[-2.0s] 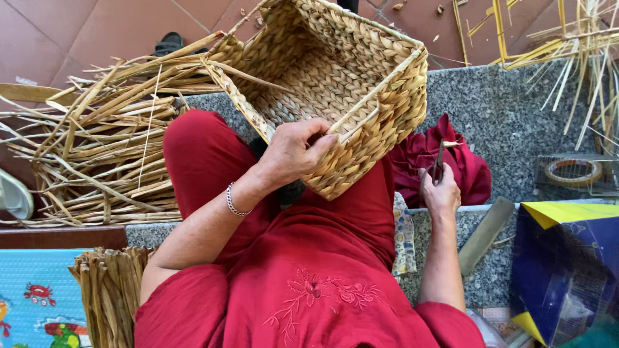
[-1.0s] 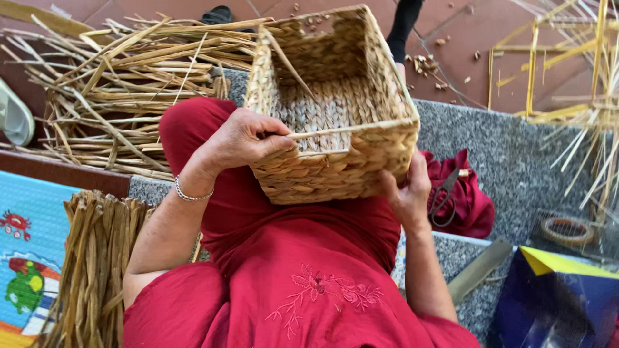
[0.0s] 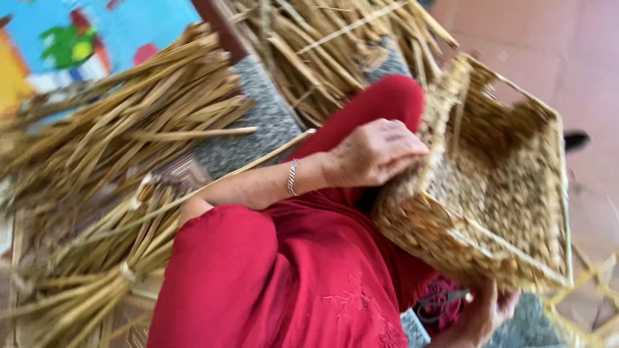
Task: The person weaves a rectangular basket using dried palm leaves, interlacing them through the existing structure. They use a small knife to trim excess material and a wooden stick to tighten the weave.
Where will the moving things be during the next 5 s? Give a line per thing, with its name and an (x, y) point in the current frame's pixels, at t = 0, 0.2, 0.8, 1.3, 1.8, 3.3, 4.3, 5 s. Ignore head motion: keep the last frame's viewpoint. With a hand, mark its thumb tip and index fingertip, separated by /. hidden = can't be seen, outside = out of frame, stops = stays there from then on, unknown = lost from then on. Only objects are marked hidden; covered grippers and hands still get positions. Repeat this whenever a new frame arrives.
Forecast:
woven rectangular basket: (479, 179) (469, 179) (451, 170) (462, 176) (473, 180) (501, 208) stops
split dried leaf strip: hidden hidden hidden hidden hidden (478, 231) (532, 283) (501, 243)
long dried leaf stalk: (208, 189) (208, 189) (256, 138) (236, 150) (212, 184) (212, 184) hidden hidden
left hand: (412, 160)/(420, 151) (297, 96)/(306, 94) (257, 152)/(260, 149) (283, 118)/(282, 117) (330, 87)/(331, 84) (501, 267)/(540, 250) (549, 293)/(574, 303) (543, 173)/(544, 184)
right hand: (489, 277)/(508, 266) (498, 285)/(511, 270) (510, 277)/(528, 273) (520, 281)/(538, 275) (528, 284)/(542, 281) (516, 259)/(532, 253) (528, 272)/(519, 263) (549, 289)/(540, 289)

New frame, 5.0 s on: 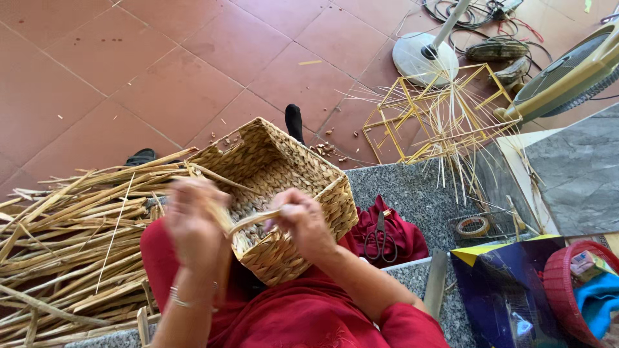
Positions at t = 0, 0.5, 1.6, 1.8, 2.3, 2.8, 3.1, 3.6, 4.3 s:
dark metal scissors: (380, 239) (380, 239) (380, 239) (380, 239) (380, 239) (380, 239) (380, 239) (372, 234) (337, 244)
split dried leaf strip: (237, 224) (245, 202) (265, 222) (295, 202) (340, 190) (331, 195) (341, 186) (341, 183) (307, 192)
left hand: (196, 187)/(201, 189) (52, 190)/(69, 186) (224, 179)/(240, 182) (290, 221)/(296, 207) (287, 209)/(291, 207) (287, 208)/(289, 207) (286, 203)/(285, 203) (291, 204)/(291, 206) (288, 206)/(292, 190)
right hand: (283, 206)/(279, 212) (389, 165)/(376, 172) (308, 199)/(292, 208) (298, 209)/(284, 197) (377, 162)/(365, 163) (420, 205)/(400, 205) (412, 248)/(410, 251) (372, 249)/(378, 238) (353, 258)/(325, 226)

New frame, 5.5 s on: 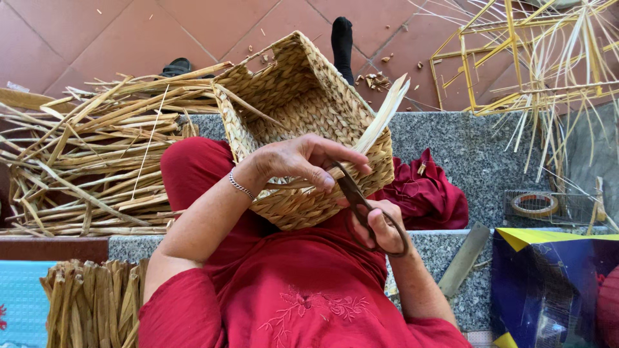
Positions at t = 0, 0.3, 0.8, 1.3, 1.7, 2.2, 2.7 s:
dark metal scissors: (368, 210) (364, 212) (447, 172) (424, 183) (427, 188) stops
split dried leaf strip: (368, 137) (374, 132) (335, 125) (343, 112) (391, 128) (460, 191) (448, 189)
left hand: (328, 187)/(363, 163) (329, 191)/(363, 163) (316, 172)/(337, 148) (312, 168)/(325, 163) (316, 195)/(332, 194) (176, 169)/(171, 154) (297, 173)/(292, 151)
right hand: (377, 213)/(342, 201) (388, 217)/(334, 194) (432, 170)/(434, 162) (408, 176)/(423, 174) (361, 172)/(349, 156) (432, 169)/(439, 165) (438, 173)/(444, 172)

